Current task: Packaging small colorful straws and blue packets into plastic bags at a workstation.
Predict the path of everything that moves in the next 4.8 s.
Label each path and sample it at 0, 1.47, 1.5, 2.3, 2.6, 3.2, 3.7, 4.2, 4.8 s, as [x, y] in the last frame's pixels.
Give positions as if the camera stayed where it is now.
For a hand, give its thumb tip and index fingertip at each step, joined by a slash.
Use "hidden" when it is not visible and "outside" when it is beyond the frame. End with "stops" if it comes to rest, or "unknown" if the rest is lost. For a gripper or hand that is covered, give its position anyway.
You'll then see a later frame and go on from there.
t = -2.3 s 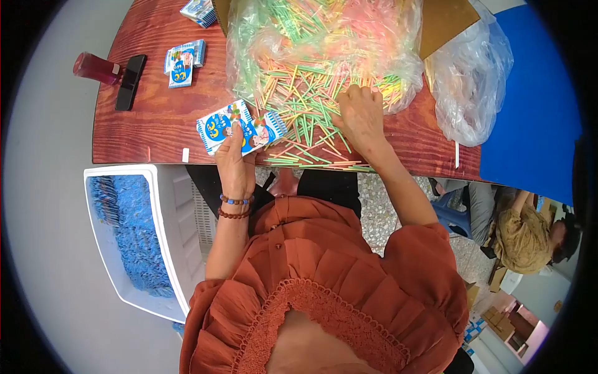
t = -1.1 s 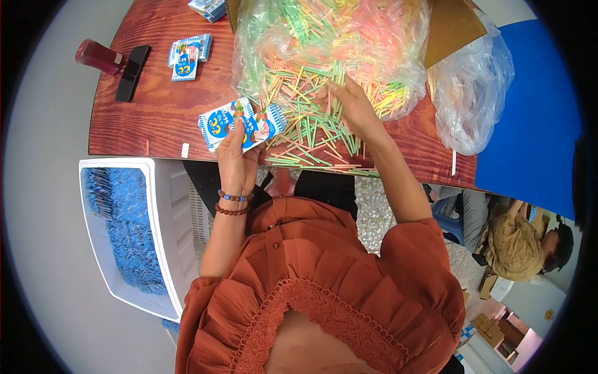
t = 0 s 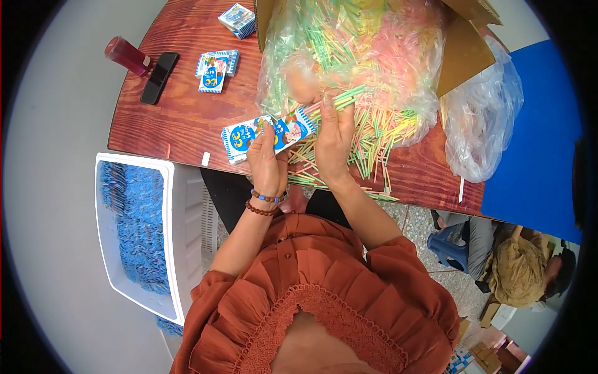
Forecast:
blue and white candy packet: [289, 130] [220, 97] [215, 95] [217, 84] [216, 81] [213, 85] stops
blue and white candy packet: [246, 139] [246, 139] [246, 139] [246, 139] [246, 139] [247, 131] [245, 127] [268, 138] [277, 141]
left hand: [266, 124]/[280, 124] [208, 105]/[212, 97] [202, 108]/[206, 100] [236, 126]/[223, 130] [211, 104]/[196, 102] [239, 132]/[222, 133] [229, 129]/[229, 131] [249, 134]/[250, 130] [246, 133]/[261, 132]
right hand: [330, 97]/[320, 93] [230, 95]/[230, 90] [226, 91]/[227, 86] [224, 64]/[231, 57] [227, 65]/[234, 61] [268, 98]/[279, 98] [265, 125]/[267, 121] [280, 134]/[288, 140] [296, 148]/[295, 139]

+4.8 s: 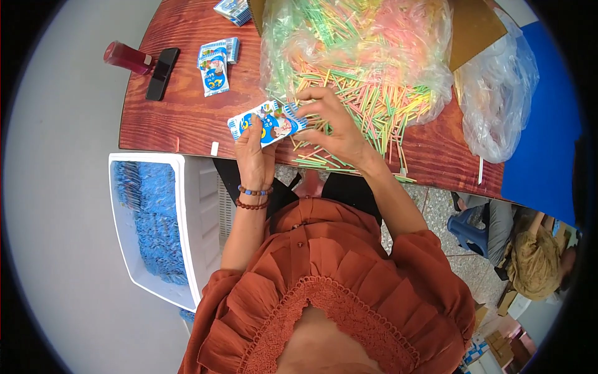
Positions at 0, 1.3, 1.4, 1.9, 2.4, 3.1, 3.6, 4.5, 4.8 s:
blue and white candy packet: [278, 124] [291, 132] [288, 130] [296, 114] [296, 110] [298, 106] [302, 91] [222, 91] [212, 84]
bunch of colorful straws: hidden hidden [362, 86] [358, 69] [339, 77] [331, 81] hidden hidden hidden
left hand: [251, 119]/[267, 117] [262, 124]/[275, 118] [261, 124]/[274, 118] [274, 110]/[285, 110] [269, 106]/[284, 102] [272, 103]/[284, 99] [277, 93]/[290, 84] [211, 101]/[220, 84] [196, 114]/[197, 106]
right hand: [301, 131]/[301, 121] [366, 94]/[358, 84] [365, 93]/[358, 80] [354, 61]/[346, 64] [329, 71]/[313, 71] [327, 78]/[303, 72] [324, 70]/[307, 52] [237, 80]/[236, 76] [219, 64]/[223, 70]

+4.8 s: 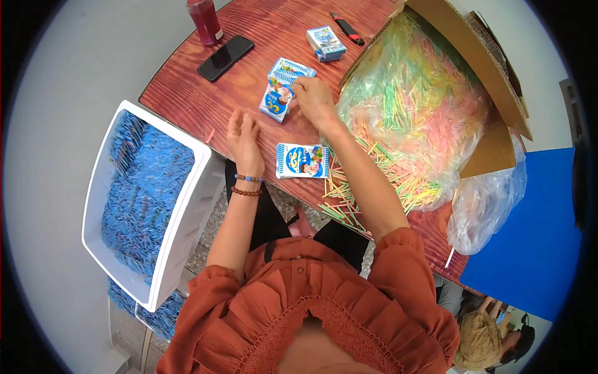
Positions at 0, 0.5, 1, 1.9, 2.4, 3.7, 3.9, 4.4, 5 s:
blue and white candy packet: [303, 161] [304, 156] [310, 148] [347, 179] [348, 181] [334, 189] stops
left hand: [251, 117]/[251, 110] [293, 148]/[277, 141] [291, 139]/[284, 138] [319, 161]/[320, 161] [312, 156]/[319, 160] [304, 161]/[312, 165] stops
right hand: [295, 86]/[293, 92] [316, 91]/[316, 85] [321, 144]/[329, 133] [342, 175]/[340, 171] [373, 179]/[366, 178] [364, 185]/[375, 172] [367, 183]/[376, 174] [365, 181]/[373, 174] [373, 174]/[375, 168]

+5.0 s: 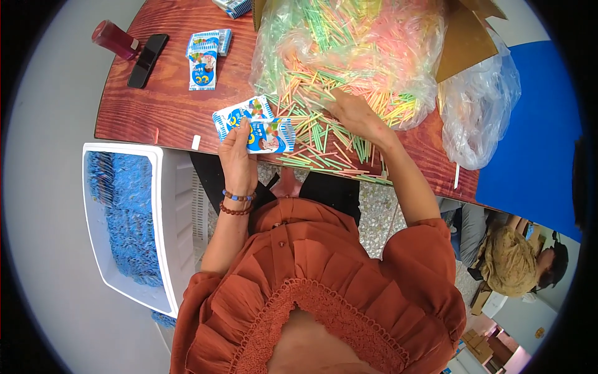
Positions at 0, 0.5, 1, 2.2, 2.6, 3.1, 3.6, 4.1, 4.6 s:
blue and white candy packet: [266, 136] [276, 117] [285, 101] [304, 87] [302, 85] [298, 84] [293, 84] [285, 78] [234, 68]
bunch of colorful straws: [327, 95] [349, 77] [348, 68] [341, 66] [341, 67] [341, 74] [329, 73] hidden hidden
left hand: [243, 122]/[250, 120] [252, 105]/[263, 107] [261, 91]/[274, 93] [280, 79]/[294, 78] [278, 77]/[294, 78] [276, 78]/[291, 79] [271, 79]/[284, 80] [261, 77]/[274, 71] [221, 84]/[225, 79]
right hand: [331, 106]/[332, 99] [352, 65]/[345, 65] [346, 61]/[336, 60] [348, 59]/[326, 46] [345, 63]/[322, 53] [347, 64]/[327, 43] [328, 66]/[311, 50] [296, 69]/[312, 31] [239, 69]/[237, 66]

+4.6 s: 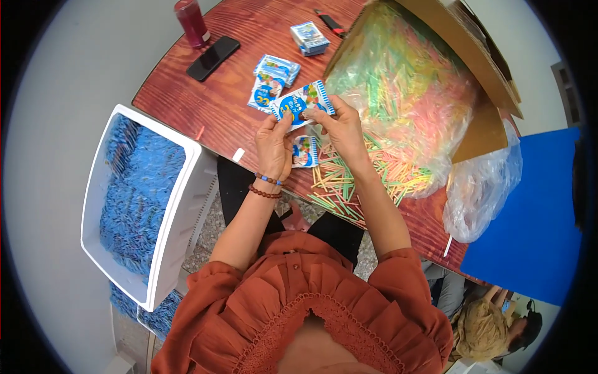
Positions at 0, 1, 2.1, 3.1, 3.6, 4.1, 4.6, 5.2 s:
blue and white candy packet: [303, 105] [263, 96] stops
blue and white candy packet: [298, 151] [287, 143] [318, 164] [323, 171] [324, 171] [323, 171] [324, 170] [326, 165]
bunch of colorful straws: hidden hidden hidden hidden hidden hidden [385, 166] [399, 151]
left hand: [286, 114]/[290, 110] [274, 136]/[261, 137] [299, 150]/[299, 146] [303, 153]/[306, 149] [305, 154]/[308, 150] [302, 154]/[305, 149] [304, 153]/[305, 147] [307, 149]/[311, 146]
right hand: [311, 109]/[308, 105] [301, 138]/[305, 126] [325, 160]/[331, 169] [369, 198]/[384, 192] [373, 193]/[381, 188] [386, 180]/[388, 172] [393, 170]/[392, 162] [393, 150]/[386, 151]

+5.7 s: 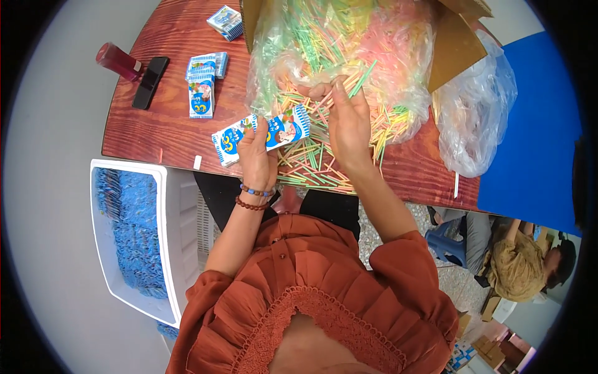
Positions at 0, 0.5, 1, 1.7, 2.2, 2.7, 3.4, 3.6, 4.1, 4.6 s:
blue and white candy packet: [283, 128] [283, 121] [276, 109] [269, 115] [282, 114] [274, 110] [237, 91] [212, 101] [204, 96] [204, 101]
bunch of colorful straws: [344, 88] [318, 94] hidden hidden hidden hidden hidden hidden hidden hidden
few green and pink straws: hidden hidden hidden [330, 119] [340, 86] [299, 86] hidden hidden hidden hidden
left hand: [260, 119]/[268, 119] [256, 114]/[268, 118] [248, 106]/[260, 102] [243, 111]/[254, 108] [255, 108]/[267, 108] [249, 107]/[259, 99] [234, 97]/[234, 87] [205, 111]/[204, 101] [212, 120]/[199, 111] [219, 124]/[206, 118]
right hand: [340, 82]/[329, 78] [311, 93]/[296, 88] [336, 85]/[323, 80] [334, 123]/[338, 120] [340, 87]/[338, 87] [296, 94]/[291, 92] [256, 90]/[256, 82] [226, 91]/[223, 89] [225, 81]/[226, 77] [235, 89]/[239, 88]

